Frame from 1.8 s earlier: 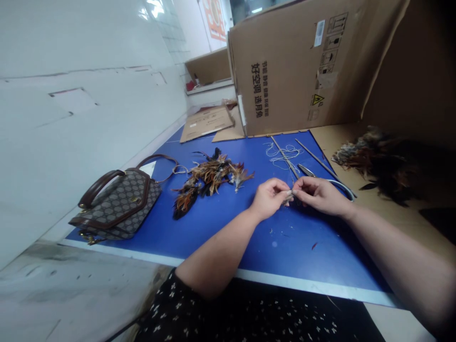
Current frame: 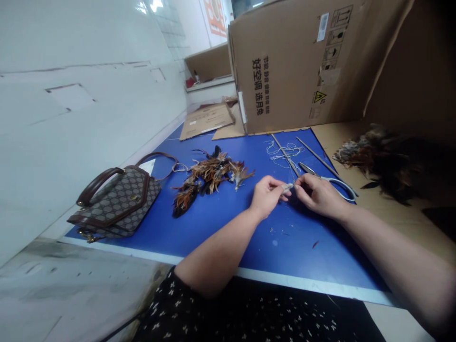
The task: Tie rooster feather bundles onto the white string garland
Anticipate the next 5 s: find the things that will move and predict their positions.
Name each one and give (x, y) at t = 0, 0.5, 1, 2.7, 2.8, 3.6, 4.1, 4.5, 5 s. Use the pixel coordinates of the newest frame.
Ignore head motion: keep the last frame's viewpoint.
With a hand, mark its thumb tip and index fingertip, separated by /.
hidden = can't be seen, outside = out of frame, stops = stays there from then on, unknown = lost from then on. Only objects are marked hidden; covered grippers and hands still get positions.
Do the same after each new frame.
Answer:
white-handled scissors: (329, 181) (329, 181) (329, 181) (305, 177) (305, 180) (296, 194) stops
small grey-brown feather bundle: (287, 188) (285, 187) (288, 191) (256, 179) (257, 179) (265, 176) (270, 181) stops
left hand: (290, 184)/(282, 185) (285, 180)/(278, 183) (291, 185)/(287, 183) (259, 166)/(256, 167) (257, 166)/(255, 166) (262, 166)/(260, 166) (270, 169)/(267, 171) stops
right hand: (296, 188)/(297, 189) (295, 189)/(296, 189) (294, 187)/(297, 189) (300, 184)/(312, 185) (293, 185)/(307, 190) (284, 198)/(294, 206) (285, 193)/(292, 204) (284, 191)/(291, 205) (283, 195)/(291, 205)

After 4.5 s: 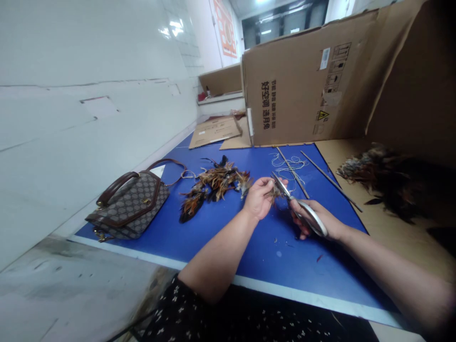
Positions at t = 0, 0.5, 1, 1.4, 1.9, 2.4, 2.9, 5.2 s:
white-handled scissors: (299, 205) (298, 205) (302, 204) (302, 202) (321, 191) stops
small grey-brown feather bundle: (275, 191) (275, 191) (280, 195) (281, 193) (276, 194) (276, 193) (281, 201) hidden
left hand: (275, 181)/(272, 182) (276, 182)/(273, 182) (282, 186)/(277, 185) (281, 186)/(277, 185) (278, 186)/(276, 186) (276, 185)/(275, 184) (284, 189)/(283, 188) (276, 196)/(279, 197)
right hand: (289, 203)/(295, 216) (288, 207)/(295, 216) (293, 201)/(297, 217) (292, 204)/(298, 212) (319, 195)/(335, 201) (320, 191)/(334, 194) (292, 209)/(283, 196) unknown

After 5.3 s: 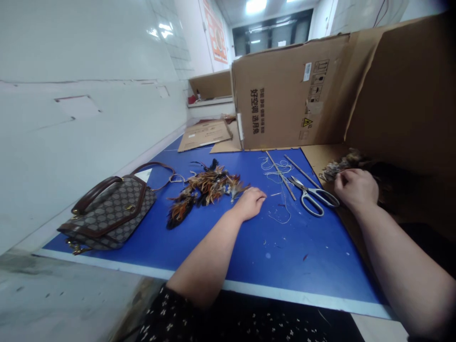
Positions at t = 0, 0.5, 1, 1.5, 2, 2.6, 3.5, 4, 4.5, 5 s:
left hand: (265, 199)/(268, 200) (265, 199)/(267, 200) (265, 199)/(267, 200) (266, 199)/(268, 200) (266, 198)/(268, 200) (266, 199)/(268, 200) (268, 198)/(271, 199) (274, 188)/(277, 190) (274, 194)/(276, 196) unknown
right hand: (339, 177)/(339, 178) (352, 191)/(347, 183) unknown

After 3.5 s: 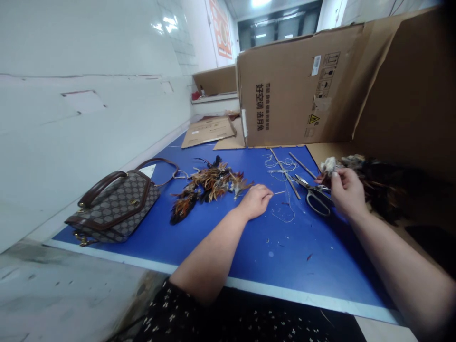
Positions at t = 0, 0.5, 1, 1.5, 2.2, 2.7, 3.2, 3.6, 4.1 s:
left hand: (272, 196)/(274, 197) (278, 187)/(281, 188) (278, 192)/(280, 195) unknown

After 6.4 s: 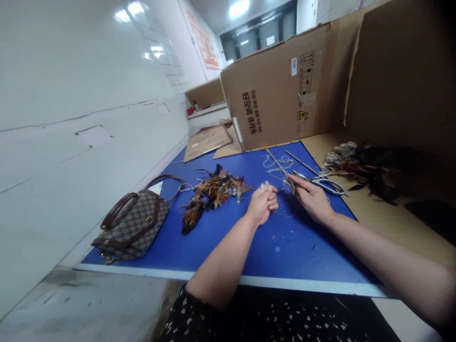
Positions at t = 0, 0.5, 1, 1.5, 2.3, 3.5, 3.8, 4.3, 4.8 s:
fluffy cream and brown feather bundle: (287, 182) (281, 190) (284, 189) (283, 191) (280, 194) (282, 192) (283, 191) (285, 191) (283, 196)
left hand: (274, 186)/(275, 191) (279, 189)/(285, 196) (288, 197)/(288, 201) (287, 197)/(286, 202) (285, 194)/(279, 196) (286, 195)/(283, 198) (286, 196)/(284, 201) (287, 198)/(284, 203) (284, 193)/(283, 200)
right hand: (295, 188)/(288, 178) (291, 189)/(285, 190) (287, 191)/(283, 184) (286, 193)/(281, 191) (279, 200)/(279, 196) (284, 193)/(284, 195) (285, 193)/(284, 193) (286, 195)/(286, 196) (285, 196)/(285, 198)

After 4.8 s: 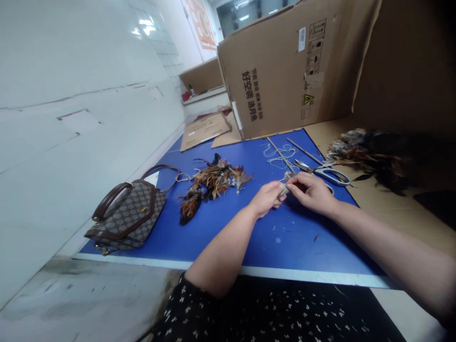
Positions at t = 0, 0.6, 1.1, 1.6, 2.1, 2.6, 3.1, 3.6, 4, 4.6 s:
fluffy cream and brown feather bundle: (285, 186) (280, 185) (281, 189) (283, 187) (286, 184) (287, 180) (288, 178) (298, 166) (288, 177) (289, 179)
left hand: (286, 183)/(285, 191) (286, 182)/(282, 187) (284, 181)/(280, 188) (286, 183)/(282, 188) (288, 185)/(286, 189) (287, 185)/(287, 188) (287, 184)/(288, 190) (278, 179)/(279, 181) (279, 180)/(283, 181) (287, 187)/(286, 192)
right hand: (288, 186)/(288, 188) (279, 202)/(278, 199) (286, 194)/(283, 195) (284, 192)/(283, 194) (287, 186)/(289, 188) (289, 183)/(284, 179) (288, 185)/(286, 187) (306, 166)/(306, 168) (290, 184)/(288, 185) (291, 182)/(290, 185)

